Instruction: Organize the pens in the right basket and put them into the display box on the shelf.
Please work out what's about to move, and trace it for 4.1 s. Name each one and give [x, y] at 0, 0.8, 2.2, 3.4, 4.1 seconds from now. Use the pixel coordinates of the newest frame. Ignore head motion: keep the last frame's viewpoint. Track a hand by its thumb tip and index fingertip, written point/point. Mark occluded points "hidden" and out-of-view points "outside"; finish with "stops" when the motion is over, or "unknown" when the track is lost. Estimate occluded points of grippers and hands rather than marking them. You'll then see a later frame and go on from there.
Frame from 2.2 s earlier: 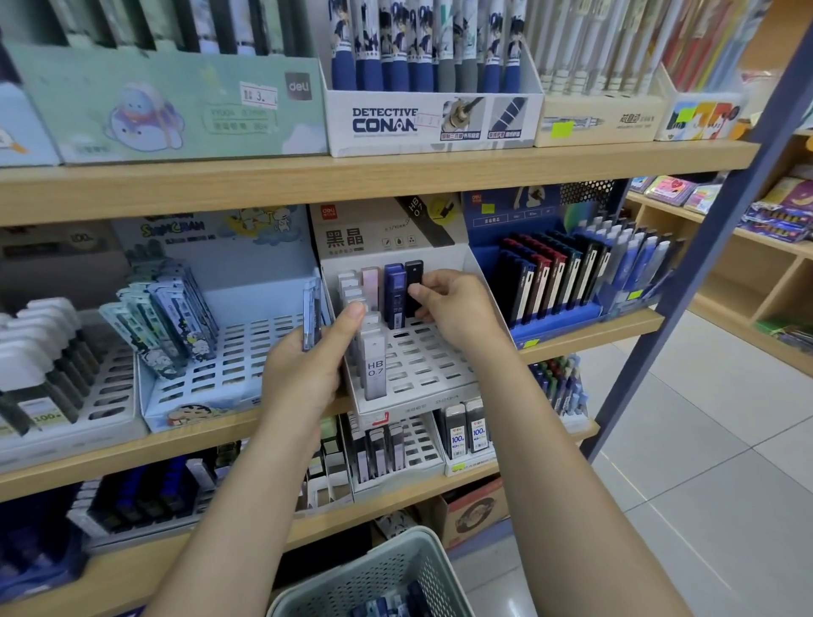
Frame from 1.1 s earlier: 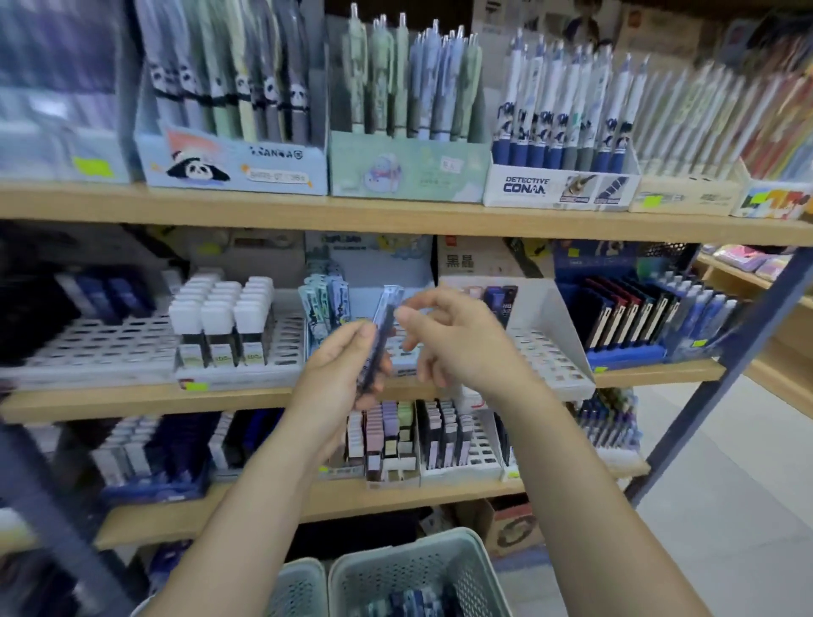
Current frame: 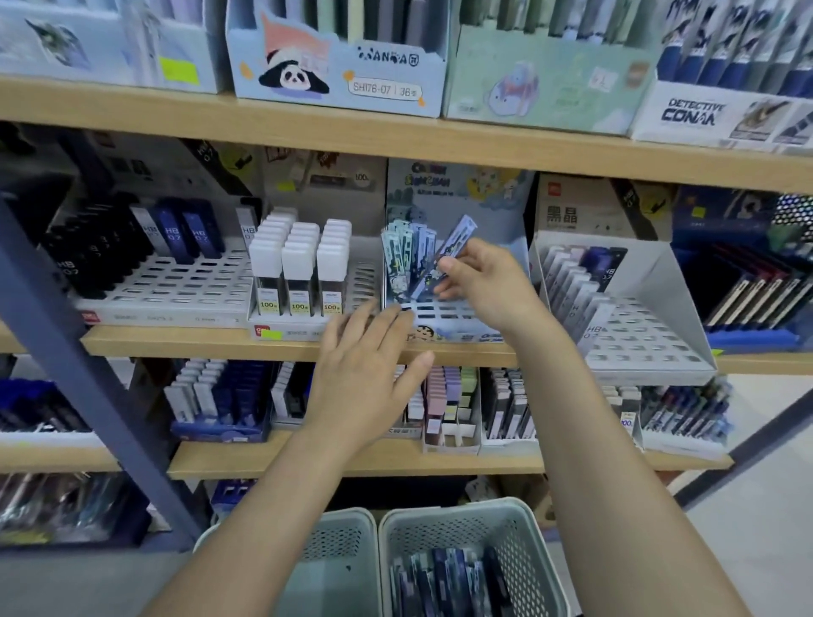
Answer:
blue cartoon lead refill case: [443, 256] [427, 265] hidden hidden hidden
left hand: [425, 349]/[406, 317] [423, 345]/[405, 315] [400, 572]/[380, 517] [387, 592]/[370, 540] [388, 592]/[370, 540]
right hand: [444, 258]/[437, 262] [426, 272]/[436, 283] [437, 565]/[458, 564] [390, 589]/[426, 593] [383, 589]/[397, 593]

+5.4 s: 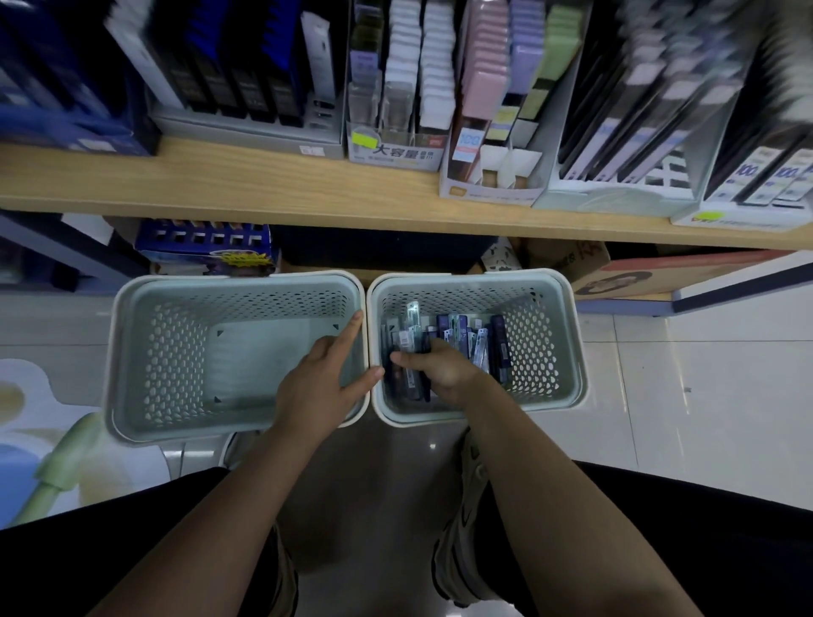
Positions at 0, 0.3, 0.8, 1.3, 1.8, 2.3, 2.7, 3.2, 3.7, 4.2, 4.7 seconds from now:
teal cartoon lead refill case: [414, 333] [432, 296] hidden hidden hidden hidden hidden hidden hidden hidden hidden
translucent gray lead refill case: [406, 352] [425, 326] [750, 102] hidden hidden hidden hidden hidden hidden hidden hidden
left hand: [379, 366]/[355, 307] [428, 373]/[391, 311] [669, 370]/[656, 284] unknown
right hand: [391, 359]/[398, 342] [403, 334]/[390, 331] unknown

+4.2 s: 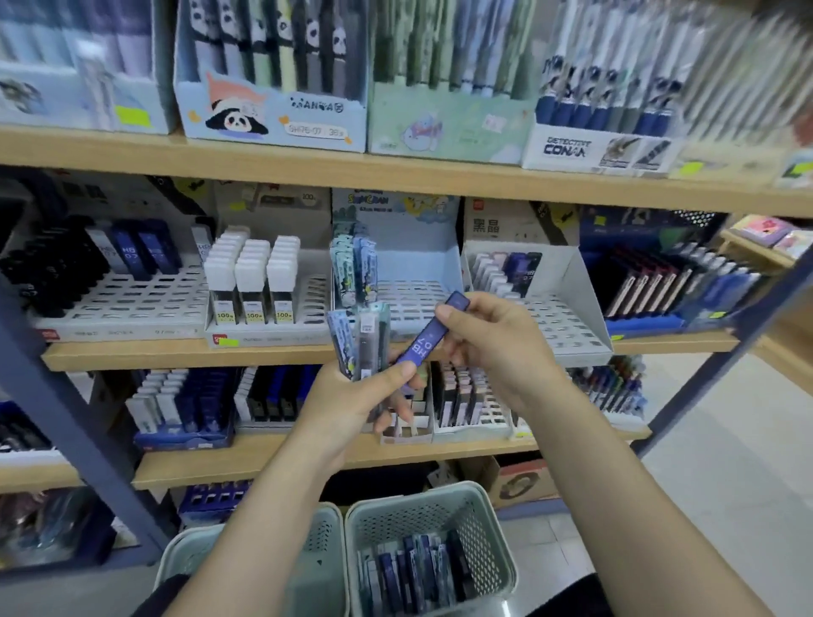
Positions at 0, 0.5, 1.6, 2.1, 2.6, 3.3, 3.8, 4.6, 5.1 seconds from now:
dark blue lead refill case: [429, 336] [573, 337] [522, 284] [528, 280] stops
translucent gray lead refill case: [367, 346] [490, 302] [469, 303] [486, 305] [545, 326] [565, 321] [605, 316] [572, 269] [566, 266]
teal cartoon lead refill case: [382, 337] [506, 292] [486, 295] [505, 293] [521, 315] [517, 320] [559, 312] [508, 294] [495, 298]
blue cartoon lead refill case: [343, 345] [472, 295] [451, 297] [467, 293] [497, 327] [485, 319] [537, 313] [491, 305] [477, 310]
left hand: [408, 365]/[406, 361] [531, 313]/[517, 342] [504, 307]/[501, 327] [522, 309]/[517, 345] [557, 346]/[536, 353] [546, 346]/[530, 358] [581, 330]/[569, 338] [537, 308]/[538, 337] [521, 313]/[525, 336]
right hand: [434, 312]/[437, 319] [571, 342]/[566, 340] [523, 291]/[516, 284] [539, 276]/[540, 292] [541, 312]/[556, 327] [570, 309]/[555, 309] [602, 300]/[587, 312] [571, 266]/[585, 235] [567, 265]/[582, 243]

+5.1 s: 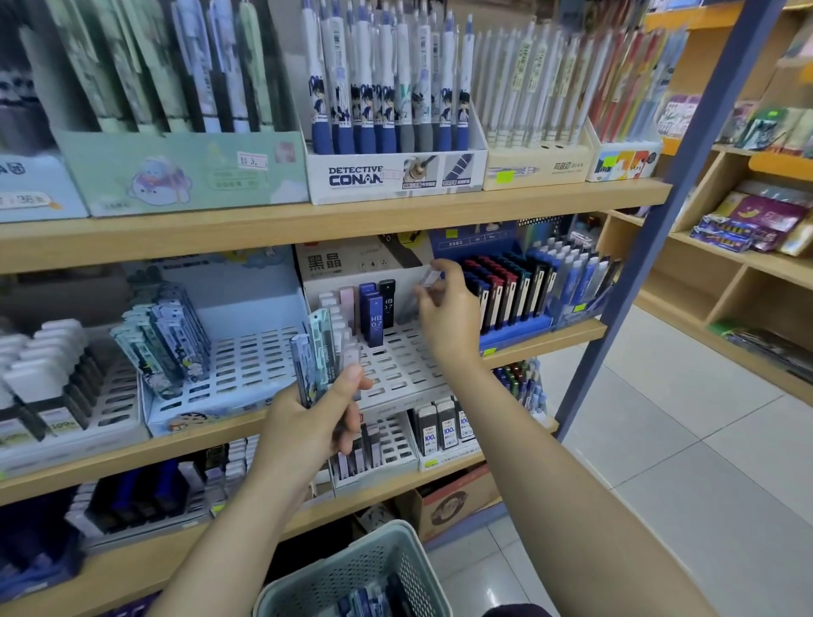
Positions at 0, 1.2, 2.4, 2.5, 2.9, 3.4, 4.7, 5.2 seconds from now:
translucent gray lead refill case: [423, 288] [405, 295] stops
teal cartoon lead refill case: [323, 351] [317, 358] [352, 349] [325, 345] [198, 342] [164, 358] [159, 332] hidden
translucent gray lead refill case: hidden hidden [325, 360] [298, 362] [136, 403] [93, 424] [141, 396] [233, 361]
blue cartoon lead refill case: [304, 370] [297, 380] [296, 361] [264, 362] [94, 404] [41, 435] outside [139, 373]
left hand: [353, 364]/[368, 386] [351, 376]/[367, 397] [353, 366]/[351, 387] [324, 363]/[317, 379] [145, 404]/[171, 421] [94, 431]/[120, 415] [53, 427]/[95, 418] [193, 375]/[215, 384]
right hand: [422, 287]/[434, 261] [406, 273]/[404, 270] [358, 341]/[358, 363] [320, 349]/[328, 373] [217, 336]/[215, 352] [186, 358]/[187, 371] [192, 368]/[181, 393] [230, 332]/[212, 341]

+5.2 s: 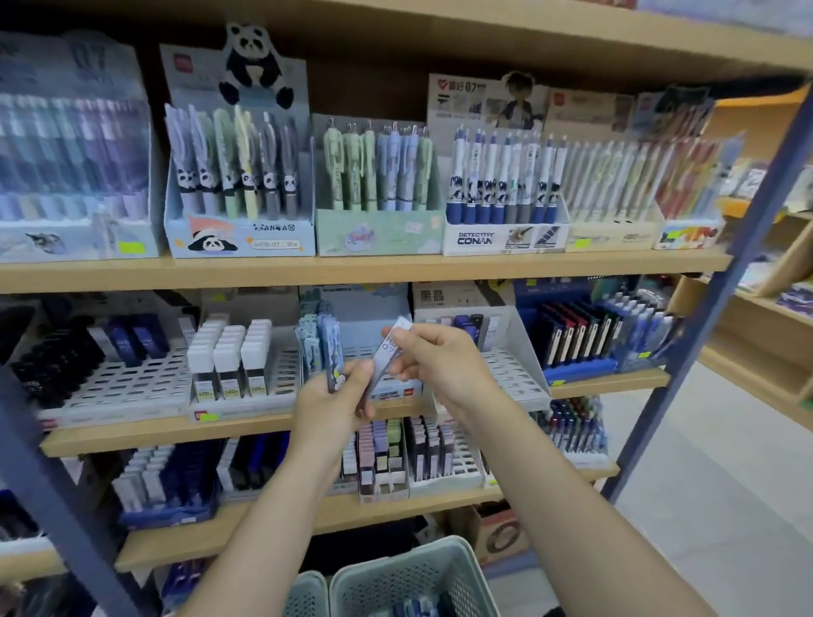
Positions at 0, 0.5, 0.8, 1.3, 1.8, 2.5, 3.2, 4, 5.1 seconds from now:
translucent gray lead refill case: [385, 355] [521, 343] [513, 336] [501, 336] [496, 334] [493, 336] [490, 337] [490, 337] hidden
blue cartoon lead refill case: [333, 354] [437, 352] [441, 351] [443, 355] [444, 351] [472, 356] [367, 346] [337, 354] hidden
left hand: [364, 360]/[373, 369] [459, 350]/[463, 371] [457, 350]/[468, 367] [456, 352]/[468, 372] [455, 349]/[468, 373] [461, 346]/[490, 367] [323, 393]/[324, 378] [320, 413]/[321, 394] outside/[320, 608]
right hand: [391, 334]/[379, 339] [534, 317]/[513, 328] [528, 315]/[510, 323] [508, 318]/[497, 326] [496, 314]/[503, 326] [485, 332]/[478, 339] [373, 342]/[370, 347] [340, 355]/[344, 362] outside

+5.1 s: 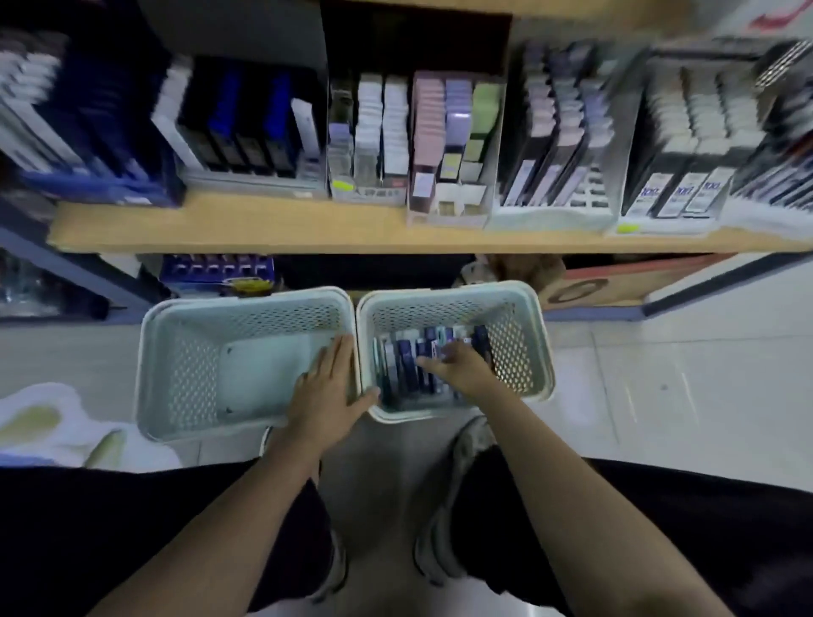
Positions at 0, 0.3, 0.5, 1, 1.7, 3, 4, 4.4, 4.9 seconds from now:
bunch of white and blue lead cases: [404, 365] [404, 365] [404, 365] [404, 365] [397, 368] [391, 365] [403, 330] [411, 240] hidden
left hand: [377, 384]/[346, 330] [378, 383]/[346, 327] [379, 384]/[345, 326] [378, 383]/[343, 325] [376, 383]/[342, 325] [377, 382]/[343, 326] [413, 351]/[392, 321] [467, 292]/[482, 264] unknown
right hand: [417, 362]/[446, 366] [395, 365]/[413, 370] [382, 358]/[412, 360] [376, 360]/[407, 361] [378, 363]/[412, 361] [371, 370]/[387, 370] [390, 327]/[379, 318] [380, 230]/[387, 232] unknown

